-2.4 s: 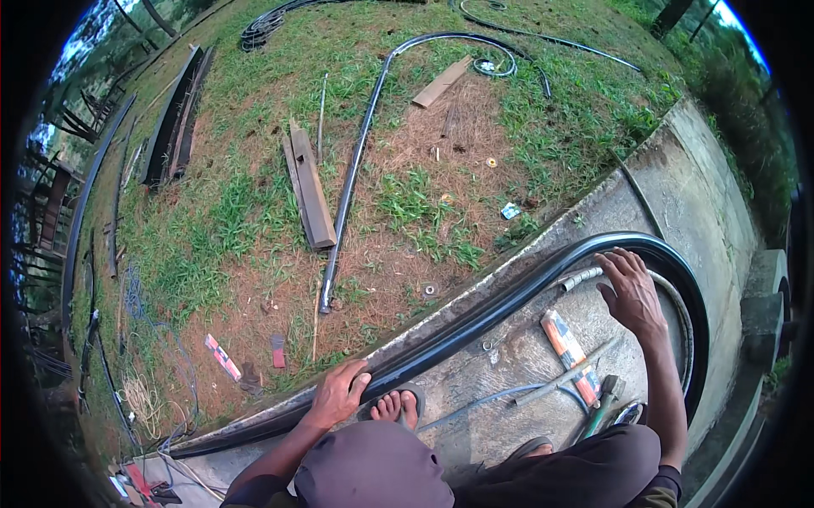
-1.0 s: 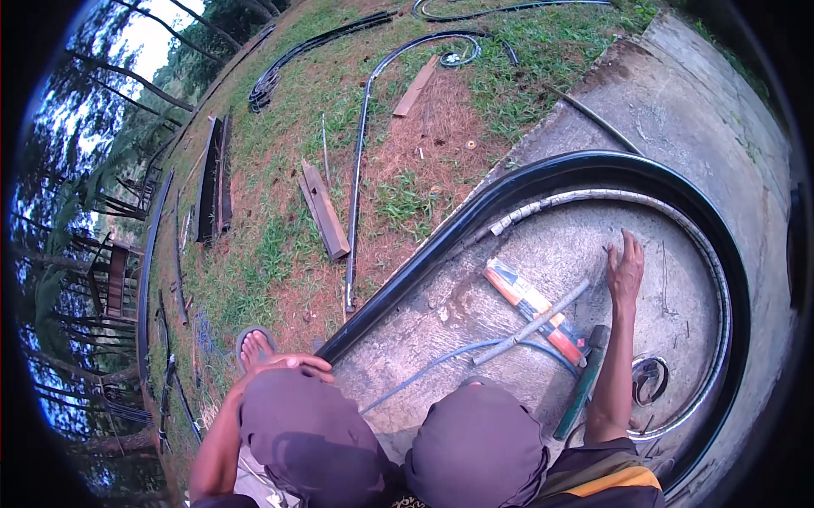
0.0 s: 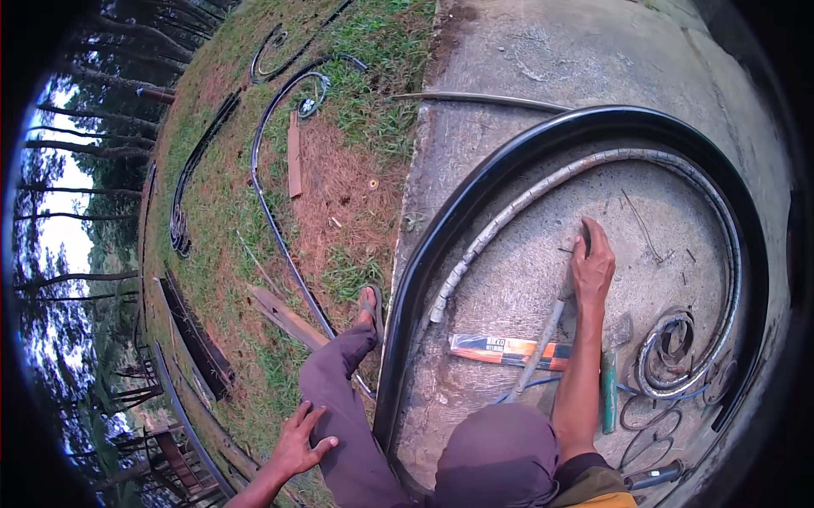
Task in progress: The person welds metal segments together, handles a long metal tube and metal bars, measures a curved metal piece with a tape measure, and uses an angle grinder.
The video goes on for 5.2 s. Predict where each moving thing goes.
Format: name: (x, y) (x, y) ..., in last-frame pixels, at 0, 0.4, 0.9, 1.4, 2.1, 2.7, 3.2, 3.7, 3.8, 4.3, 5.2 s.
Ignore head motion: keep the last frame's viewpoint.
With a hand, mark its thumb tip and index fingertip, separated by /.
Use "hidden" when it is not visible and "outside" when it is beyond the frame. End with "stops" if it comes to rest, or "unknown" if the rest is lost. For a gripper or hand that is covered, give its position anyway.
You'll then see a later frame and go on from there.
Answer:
long rusty green metal tube: (258, 263) (258, 263) (258, 263) (258, 263) (263, 257) (206, 298) (227, 400) (305, 482) (325, 490) (335, 482) outside
left hand: (334, 436)/(320, 404) (309, 348)/(311, 343) (317, 361)/(323, 361) (309, 309)/(314, 311) (300, 272)/(300, 277) (235, 276)/(245, 278) (281, 318)/(292, 319) (278, 390)/(298, 396) (281, 393)/(301, 404) (352, 411)/(372, 418) (417, 347)/(397, 309)
right hand: (586, 238)/(591, 218) (631, 216)/(642, 185) (329, 162)/(330, 140) (205, 268)/(209, 263) (219, 247)/(223, 249) (217, 261)/(230, 262) (208, 399)/(220, 403) (262, 474)/(278, 475) (272, 482)/(288, 483) (285, 476)/(306, 474) outside

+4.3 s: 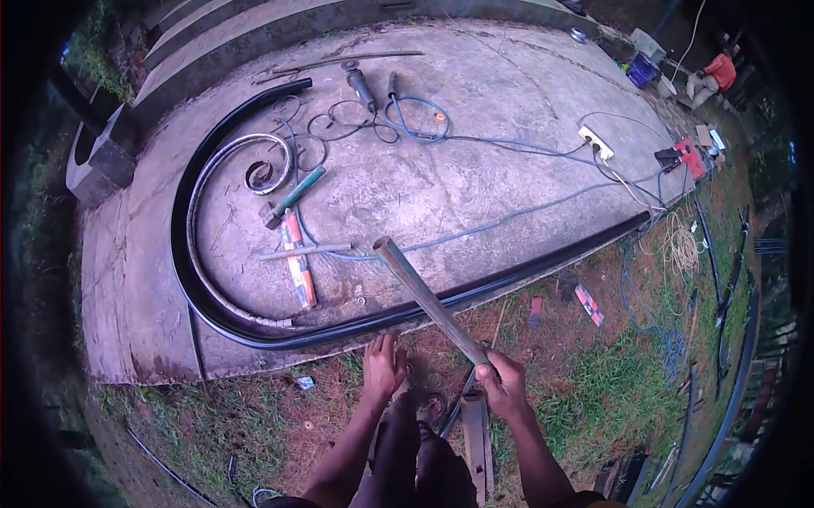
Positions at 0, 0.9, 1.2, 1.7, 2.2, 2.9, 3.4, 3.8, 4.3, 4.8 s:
long rusty green metal tube: (445, 320) (452, 154) (291, 99) (189, 155) (175, 243) (326, 301) (369, 327) (379, 322) (385, 318) (393, 314)
left hand: (405, 351)/(398, 332) (345, 334)/(335, 361) (365, 342)/(362, 364) (361, 334)/(360, 353) (343, 323)/(345, 349) (383, 291)/(388, 301) (428, 307)/(441, 313) (428, 309)/(442, 314) (426, 303)/(440, 306) (426, 300)/(439, 305)
right hand: (478, 366)/(476, 348) (479, 168)/(492, 173) (327, 100)/(342, 110) (247, 128)/(261, 134) (171, 150)/(171, 170) (294, 300)/(305, 304) (354, 329)/(363, 326) (352, 323)/(357, 316) (333, 309)/(322, 311) (306, 312)/(294, 327)

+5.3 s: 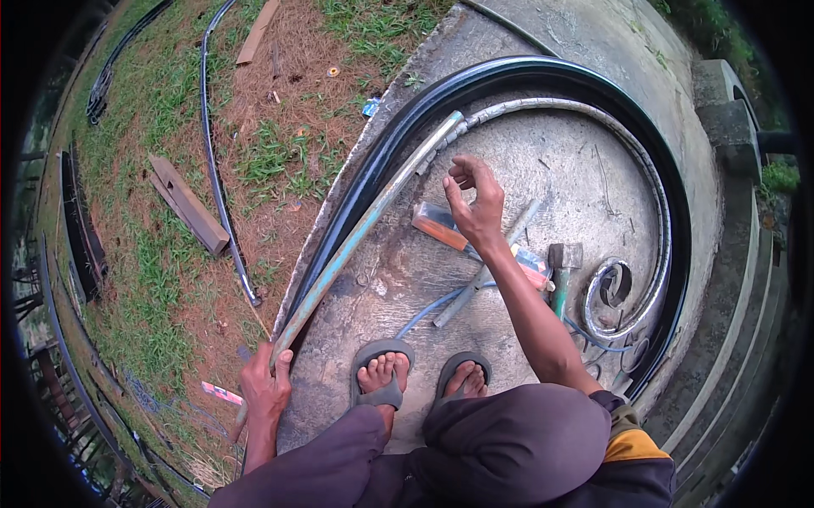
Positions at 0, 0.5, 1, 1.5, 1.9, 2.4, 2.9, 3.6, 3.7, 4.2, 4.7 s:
long rusty green metal tube: (324, 279) (316, 269) (310, 276) (304, 285) (303, 290) (304, 286) (352, 290) (522, 305) (529, 300) (513, 280) (504, 291)
left hand: (285, 351)/(275, 353) (276, 342)/(265, 348) (270, 340)/(259, 345) (273, 340)/(261, 346) (275, 341)/(263, 348) (277, 342)/(264, 347) (302, 345)/(290, 348) (511, 321)/(499, 295) (529, 314)/(518, 288) (517, 286)/(496, 273) (500, 295)/(481, 286)
right hand: (448, 180)/(456, 159) (428, 192)/(435, 163) (375, 221)/(374, 181) (361, 229)/(367, 190) (357, 231)/(367, 189) (356, 231)/(364, 187) (422, 245)/(440, 203) (556, 306)/(580, 284) (552, 303)/(579, 282) (517, 291)/(545, 275) (585, 408)/(597, 416)

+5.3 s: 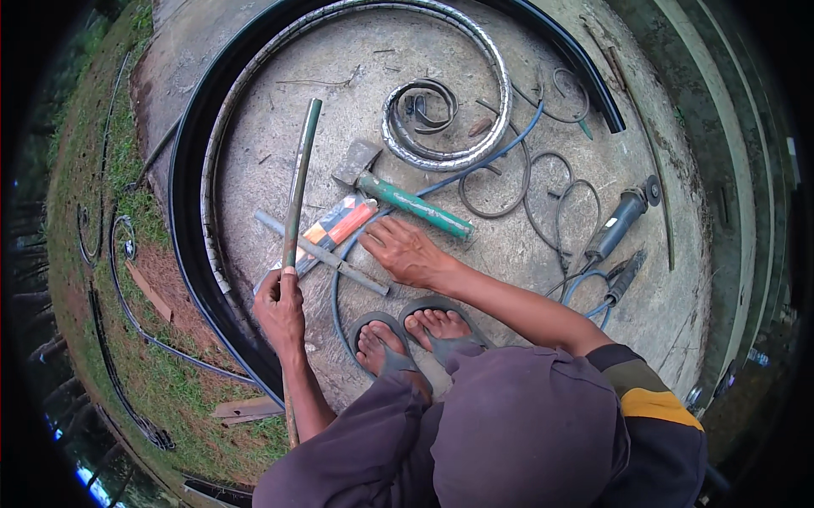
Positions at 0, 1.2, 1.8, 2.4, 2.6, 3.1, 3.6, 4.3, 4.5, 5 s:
long rusty green metal tube: (289, 267) (395, 296) (388, 283) (385, 288) (387, 288) (374, 315) (380, 298) stops
small pointed marking tool: (480, 127) (480, 127) (480, 127) hidden hidden hidden (476, 119) (415, 285) (404, 293) (382, 294)
left hand: (286, 268)/(296, 282) (392, 304)/(383, 303) (382, 292)/(373, 296) (386, 290)/(377, 296) (389, 289)/(380, 295) (392, 289)/(383, 289) (394, 289)/(386, 291) stops
right hand: (381, 252)/(370, 241) (584, 196)/(586, 188) (511, 131)/(507, 119) (473, 118)/(475, 118) (477, 115)/(480, 115) (486, 118)/(485, 115) (490, 122)/(485, 111) (426, 288)/(424, 274) (414, 292)/(413, 278) (407, 299)/(410, 292)

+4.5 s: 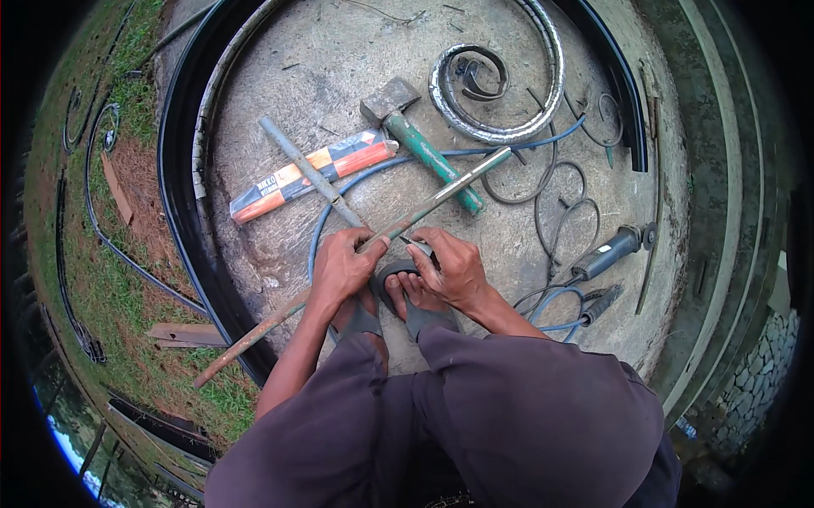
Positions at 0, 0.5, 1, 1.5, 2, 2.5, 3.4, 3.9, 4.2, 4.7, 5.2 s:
long rusty green metal tube: (369, 248) (370, 245) (373, 243) (357, 228) (333, 211) (325, 221) (366, 190) stops
small pointed marking tool: (418, 246) (393, 241) (392, 239) (479, 254) (538, 267) (538, 267) hidden hidden hidden hidden hidden
dark blue-grey angle grinder: (610, 251) (610, 251) (610, 251) (610, 251) (610, 251) (611, 251) (549, 198) (510, 170) (504, 187) (509, 198) (525, 200)
left hand: (384, 242)/(373, 245) (384, 241)/(374, 247) (382, 239)/(372, 246) (373, 225)/(366, 232) (356, 205)/(342, 184) (364, 212)/(341, 181) (351, 272)/(352, 252) (552, 203)/(565, 196) (457, 289)/(474, 284) (458, 262)/(476, 247) (482, 242)/(494, 217)
right hand: (411, 251)/(415, 236) (400, 256)/(406, 250) (397, 251)/(404, 247) (476, 254)/(486, 250) (537, 272)/(544, 257) (606, 239)/(622, 252) (522, 227)/(566, 201) (480, 197)/(519, 178) (470, 216)/(510, 199) (481, 226)/(527, 210) (496, 236)/(538, 215)

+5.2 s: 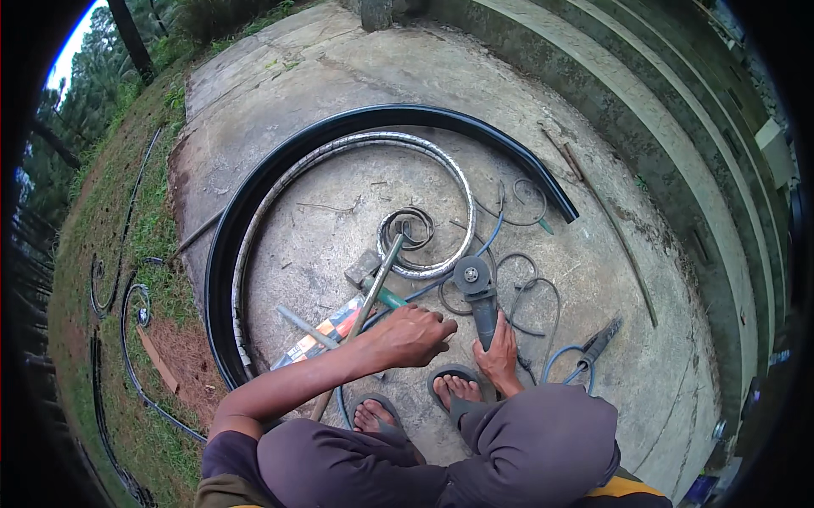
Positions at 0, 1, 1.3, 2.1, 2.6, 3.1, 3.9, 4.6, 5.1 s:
dark blue-grey angle grinder: (482, 305) (486, 305) (480, 305) (477, 309) (477, 303) (460, 279) hidden hidden hidden
left hand: (442, 350)/(445, 330) (370, 362)/(371, 351) (410, 435)/(410, 427) (417, 425)/(407, 414) (400, 451)/(398, 439) (414, 476)/(415, 462) (398, 467)/(391, 464) outside outside/(639, 507)
right hand: (477, 342)/(502, 310) (474, 344)/(500, 313) (474, 346)/(499, 314) (481, 341)/(503, 304) (480, 333)/(501, 299) (475, 321)/(483, 295) (328, 298)/(332, 292) unknown

